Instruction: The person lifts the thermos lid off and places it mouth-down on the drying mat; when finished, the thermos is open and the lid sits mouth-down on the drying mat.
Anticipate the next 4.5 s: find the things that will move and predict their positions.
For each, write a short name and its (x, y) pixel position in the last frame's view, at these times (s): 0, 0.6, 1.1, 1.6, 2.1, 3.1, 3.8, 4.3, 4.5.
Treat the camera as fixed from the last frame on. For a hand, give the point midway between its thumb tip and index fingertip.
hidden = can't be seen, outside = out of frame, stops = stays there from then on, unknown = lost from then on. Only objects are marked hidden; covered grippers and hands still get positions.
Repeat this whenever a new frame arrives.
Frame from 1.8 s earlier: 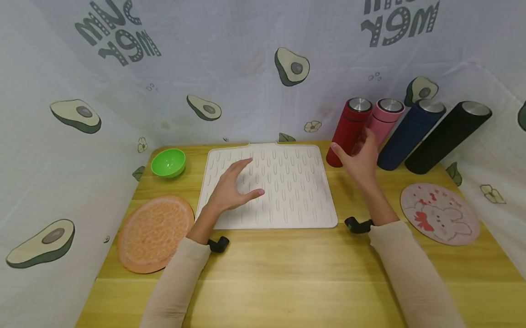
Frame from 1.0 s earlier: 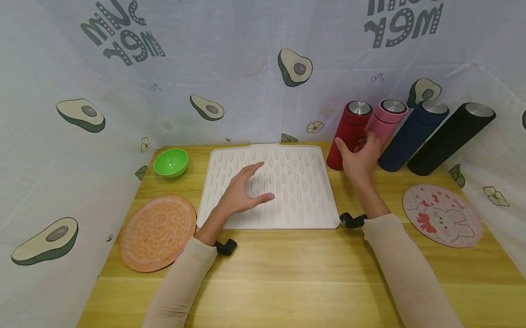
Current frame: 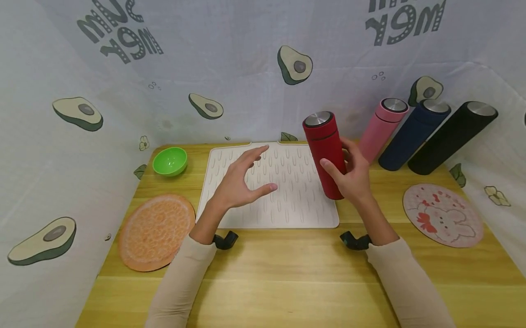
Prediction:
red thermos body: (329, 164) (311, 180) (307, 192) (306, 186) (313, 181) (308, 186) (316, 180) stops
red thermos lid with steel top: (320, 125) (276, 167) (273, 184) (271, 178) (271, 172) (272, 181) (269, 175) (274, 175) (273, 174)
left hand: (283, 166) (285, 167) (290, 187) (286, 180) (285, 173) (283, 185) (278, 169) (278, 183) (278, 179)
right hand: (339, 149) (309, 177) (304, 195) (303, 189) (305, 183) (307, 189) (304, 181) stops

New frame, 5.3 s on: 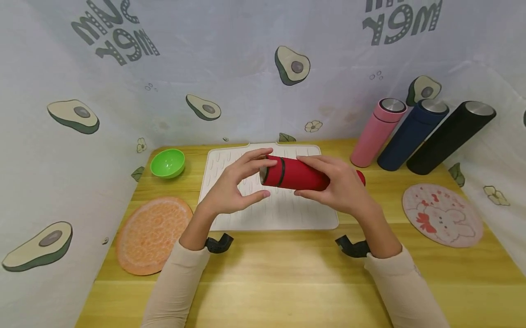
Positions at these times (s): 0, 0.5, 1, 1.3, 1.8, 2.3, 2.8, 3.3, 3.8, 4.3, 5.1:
red thermos body: (316, 177) (316, 178) (314, 176) (315, 176) (312, 177) (312, 177) (312, 170) (337, 149) (345, 138) stops
red thermos lid with steel top: (273, 171) (272, 173) (269, 171) (270, 172) (266, 172) (266, 172) (257, 164) (231, 158) (217, 166) (213, 176) (213, 180)
left hand: (282, 178) (281, 175) (280, 169) (281, 175) (277, 166) (279, 172) (271, 163) (245, 156) (231, 163) (225, 174) (226, 179)
right hand: (307, 178) (307, 180) (305, 178) (306, 179) (304, 179) (305, 179) (314, 171) (342, 145) (360, 130) (360, 124) (358, 123)

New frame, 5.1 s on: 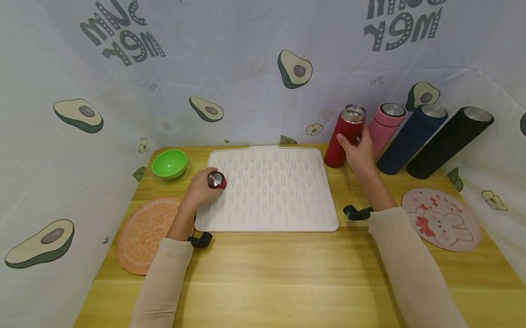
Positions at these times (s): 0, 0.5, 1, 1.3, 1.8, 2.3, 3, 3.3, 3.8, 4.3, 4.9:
pink thermos body: (379, 136) (379, 136) (379, 136) (379, 136) (379, 136) (379, 136) (377, 137) (374, 144) (357, 155) (327, 163) (304, 185)
pink thermos lid with steel top: (390, 114) (390, 114) (390, 114) (390, 114) (390, 114) (390, 114) (392, 114) (391, 119) (361, 124) (308, 144) (270, 180)
left hand: (227, 180) (229, 178) (234, 177) (238, 177) (246, 174) (255, 173) (271, 171) (275, 172) (279, 171) (282, 171) (286, 182)
right hand: (359, 126) (362, 133) (372, 137) (382, 138) (397, 137) (397, 137) (391, 132) (391, 136) (370, 146) (333, 161) (305, 189)

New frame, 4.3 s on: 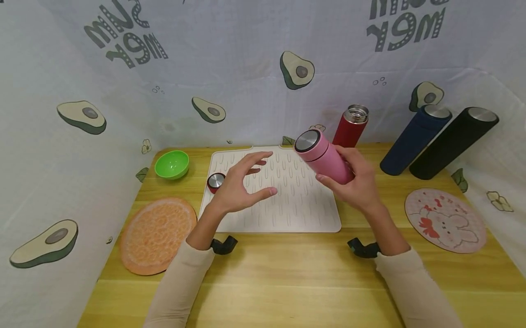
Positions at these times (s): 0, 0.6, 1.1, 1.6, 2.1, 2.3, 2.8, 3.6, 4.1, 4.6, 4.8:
pink thermos body: (330, 165) (307, 187) (306, 189) (306, 186) (316, 184) (319, 187) stops
pink thermos lid with steel top: (311, 145) (273, 181) (272, 185) (270, 181) (272, 179) (276, 181) stops
left hand: (284, 172) (288, 183) (287, 188) (286, 182) (284, 179) (287, 187) (285, 184) (285, 184) (284, 184) (284, 184) (287, 190)
right hand: (336, 162) (307, 190) stops

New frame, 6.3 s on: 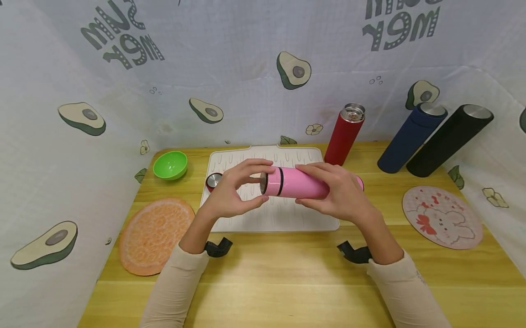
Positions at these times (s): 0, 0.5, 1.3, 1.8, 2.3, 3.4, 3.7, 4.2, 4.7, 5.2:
pink thermos body: (313, 184) (312, 182) (312, 186) (313, 182) (313, 171) (372, 143) (369, 138) (370, 137) (369, 138) (375, 137)
pink thermos lid with steel top: (272, 181) (269, 179) (270, 183) (268, 177) (262, 173) (239, 180) (240, 182) (244, 182) stops
left hand: (280, 186) (276, 176) (281, 186) (276, 176) (271, 171) (249, 178) (251, 180) (254, 180) stops
right hand: (308, 187) (306, 185) (306, 187) (307, 185) (320, 174) (389, 132) (389, 125) (391, 126) (394, 129) (406, 136)

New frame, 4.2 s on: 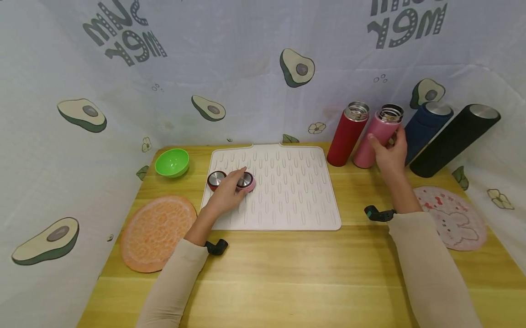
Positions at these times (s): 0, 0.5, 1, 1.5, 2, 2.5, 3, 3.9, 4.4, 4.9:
dark blue thermos: (424, 129) (424, 129) (424, 129) (424, 129) (424, 129) (419, 137) (418, 140) (378, 147) (304, 173) (298, 186)
left hand: (255, 178) (257, 180) (258, 177) (268, 178) (275, 178) (282, 179) (288, 184) (281, 174) (282, 178) (289, 191)
right hand: (395, 125) (398, 129) (411, 135) (427, 140) (435, 139) (429, 134) (426, 135) (381, 146) (318, 177) (310, 191)

